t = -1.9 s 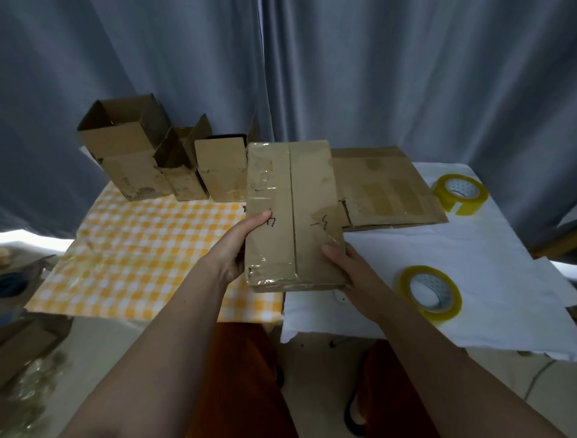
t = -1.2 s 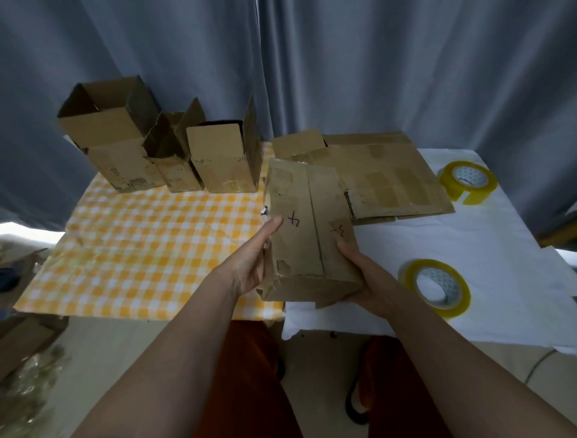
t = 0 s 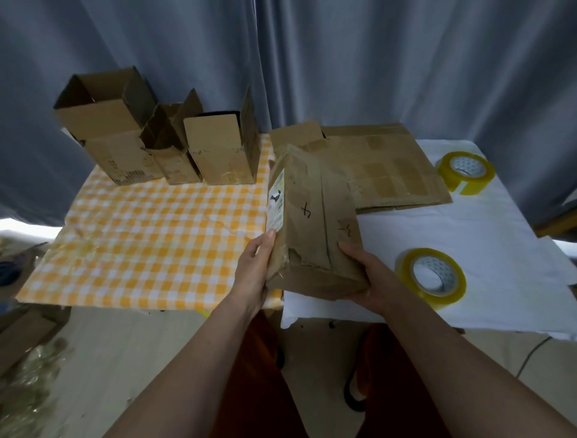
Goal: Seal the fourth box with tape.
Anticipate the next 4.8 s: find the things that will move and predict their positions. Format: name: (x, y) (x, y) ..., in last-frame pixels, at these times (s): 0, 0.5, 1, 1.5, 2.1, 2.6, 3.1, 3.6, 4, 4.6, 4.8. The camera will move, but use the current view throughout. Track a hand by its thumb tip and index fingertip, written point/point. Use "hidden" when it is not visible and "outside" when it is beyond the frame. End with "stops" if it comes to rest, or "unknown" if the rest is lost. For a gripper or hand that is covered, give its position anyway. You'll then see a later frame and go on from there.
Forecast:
cardboard box marked 4: (315, 222) (306, 233) (326, 240) (337, 240) (314, 267) stops
yellowish packing tape roll: (432, 277) (432, 277) (432, 277) (431, 276) (323, 257) (313, 259) (312, 262) (312, 264) (309, 267) (339, 259) (365, 267)
left hand: (275, 232)/(281, 240) (294, 261)/(269, 239) (312, 287)/(331, 258) (314, 290)/(336, 254) (293, 284)/(299, 240) (292, 272)/(291, 262) (269, 286)/(271, 266) (286, 282)/(283, 270) (268, 267)/(273, 268) (247, 279)/(259, 275) (237, 288)/(251, 290)
right hand: (335, 247)/(322, 249) (317, 253)/(326, 246) (372, 264)/(367, 268) (413, 286)/(414, 274) (319, 274)/(318, 254) (301, 273)/(302, 251) (302, 282)/(304, 264) (302, 287)/(304, 268) (300, 301)/(303, 250) (359, 260)/(354, 232) (393, 266)/(386, 234)

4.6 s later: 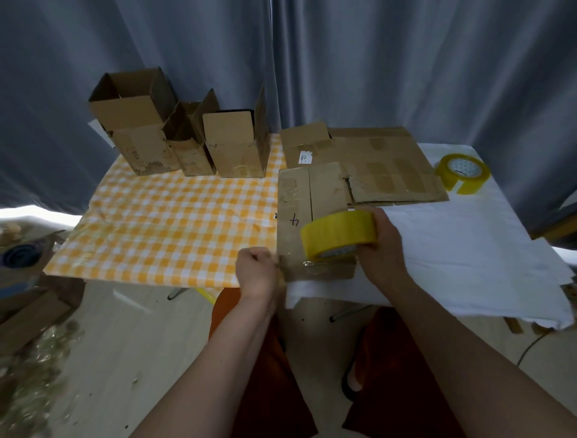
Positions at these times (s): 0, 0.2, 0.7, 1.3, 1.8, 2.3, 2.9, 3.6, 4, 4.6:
cardboard box marked 4: (312, 215) (312, 215) (312, 215) (312, 215) (312, 215) (335, 200) (309, 202) stops
yellowish packing tape roll: (339, 236) (363, 244) (385, 257) (385, 263) (385, 271) (370, 271) (357, 272) (368, 272) stops
small white cutter: (360, 246) (360, 246) (360, 246) (360, 246) (360, 246) (360, 246) (360, 246) (360, 246) (360, 246) (344, 237)
left hand: (256, 253)/(267, 250) (247, 262)/(259, 265) (250, 263)/(256, 271) (257, 268)/(265, 276) (276, 275)/(282, 274) (282, 236)/(284, 230) (323, 243)/(278, 219) (328, 254)/(291, 272) (351, 262)/(348, 268) (350, 260)/(348, 265)
right hand: (357, 238)/(354, 212) (387, 245)/(382, 215) (407, 255)/(394, 230) (401, 261)/(394, 235) (404, 269)/(394, 244) (380, 274)/(377, 250) (356, 277)/(347, 235) (365, 286)/(362, 243) (370, 229)/(374, 247) (350, 236)/(338, 234)

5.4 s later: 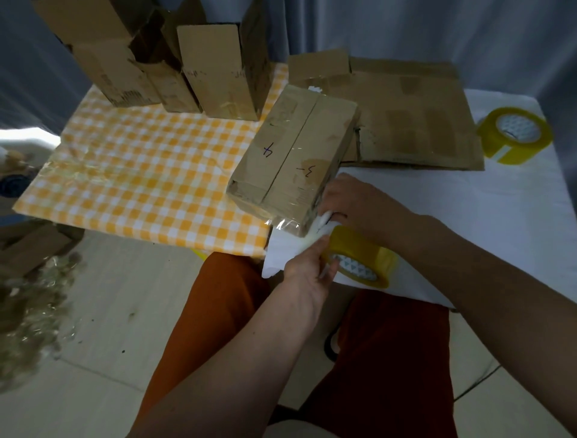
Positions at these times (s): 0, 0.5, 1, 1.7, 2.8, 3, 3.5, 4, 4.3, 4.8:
yellowish packing tape roll: (359, 257) (359, 256) (355, 262) (365, 268) (366, 247) (364, 249) (363, 249) (359, 249) (365, 249) (446, 250)
small white cutter: (325, 219) (360, 219) hidden hidden hidden hidden hidden hidden hidden (371, 214)
left hand: (335, 239)/(331, 244) (336, 241)/(332, 244) (329, 239)/(329, 245) (321, 229)/(323, 240) (361, 216)/(364, 226) (356, 216)/(363, 221) (359, 231)/(365, 221) (359, 225)/(358, 220) (363, 227)/(363, 226) (335, 214)/(350, 178)
right hand: (328, 210)/(319, 211) (367, 219)/(364, 213) (322, 230)/(328, 234) (339, 231)/(342, 235) (377, 223)/(375, 226) (372, 221)/(371, 229) (369, 224)/(370, 229) (367, 239)/(365, 216) (380, 231)/(375, 224) (421, 252)/(413, 251)

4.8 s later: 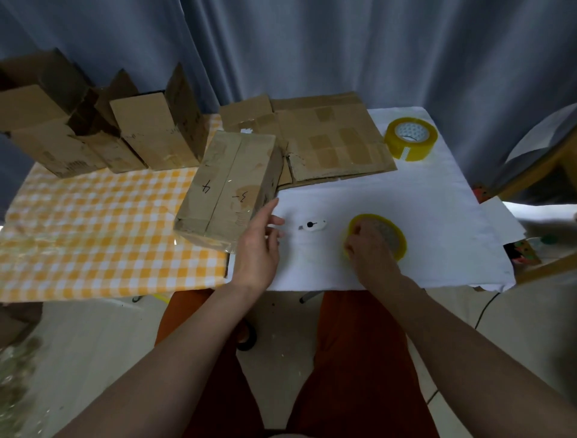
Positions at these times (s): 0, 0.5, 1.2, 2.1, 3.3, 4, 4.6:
cardboard box marked 4: (229, 190) (229, 192) (230, 193) (235, 189) (229, 192) (223, 203) (206, 212)
left hand: (272, 229)/(276, 197) (175, 224)/(177, 208) (195, 237)/(189, 214) (180, 198)/(200, 202) (245, 222)/(218, 190) (179, 236)/(170, 203) (164, 243)/(149, 219)
right hand: (354, 246)/(350, 247) (242, 224)/(246, 206) (228, 242)/(234, 215) (231, 217)/(232, 211) (278, 253)/(293, 223) (220, 209)/(239, 191) (215, 226)/(224, 211)

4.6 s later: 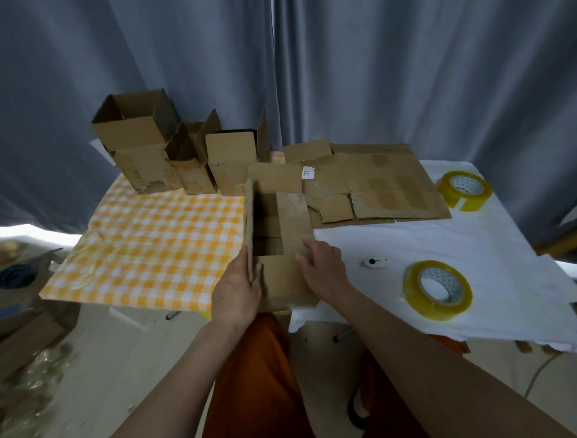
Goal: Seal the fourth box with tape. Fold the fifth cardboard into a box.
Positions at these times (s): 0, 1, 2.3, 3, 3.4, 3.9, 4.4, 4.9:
cardboard box marked 4: (279, 239) (278, 247) (133, 227) stops
small white cutter: (375, 263) (375, 263) (375, 263) (374, 260) (446, 250) hidden hidden hidden
large cardboard box with torn flap: (366, 183) (366, 183) (366, 183) (366, 183) (360, 181) (347, 141) (280, 97) (320, 167)
left hand: (257, 264)/(243, 240) (222, 275)/(230, 267) (168, 218)/(163, 201) (351, 247)/(345, 238) (356, 201)/(360, 205) (335, 169)/(331, 168) (318, 97)/(310, 86) (270, 127)/(279, 98)
right hand: (300, 253)/(304, 240) (270, 277)/(303, 243) (222, 254)/(230, 242) (384, 258)/(375, 248) (454, 252)/(449, 244) (419, 207)/(436, 165) (369, 167)/(351, 126) (361, 160)/(353, 153)

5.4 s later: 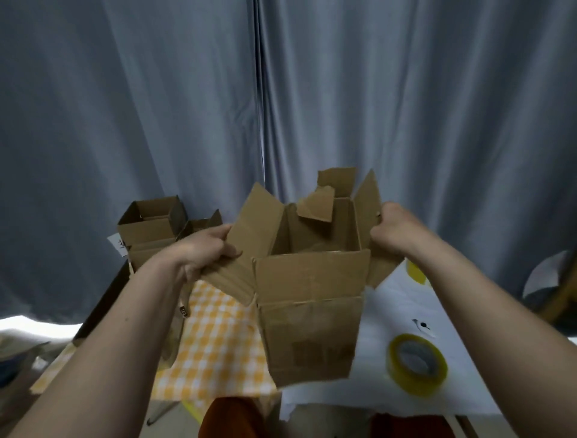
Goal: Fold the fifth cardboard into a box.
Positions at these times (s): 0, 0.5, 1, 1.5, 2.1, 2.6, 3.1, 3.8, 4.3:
large cardboard box with torn flap: (308, 275) (313, 305) (328, 318) (321, 334) (328, 329) (327, 331) (319, 331) (324, 331) (335, 333)
left hand: (238, 251)/(252, 234) (240, 276)/(240, 238) (297, 312)/(303, 290) (294, 328)/(292, 297) (333, 272)/(302, 238) (308, 268)/(319, 262) (286, 285)/(310, 262) (280, 262)/(255, 236) (332, 305)/(311, 267)
right hand: (378, 231)/(376, 231) (376, 261)/(366, 244) (389, 282)/(376, 275) (337, 314)/(335, 326) (334, 352)/(327, 317) (336, 346)/(328, 314) (325, 343)/(322, 289) (331, 339)/(319, 281) (329, 339)/(320, 280)

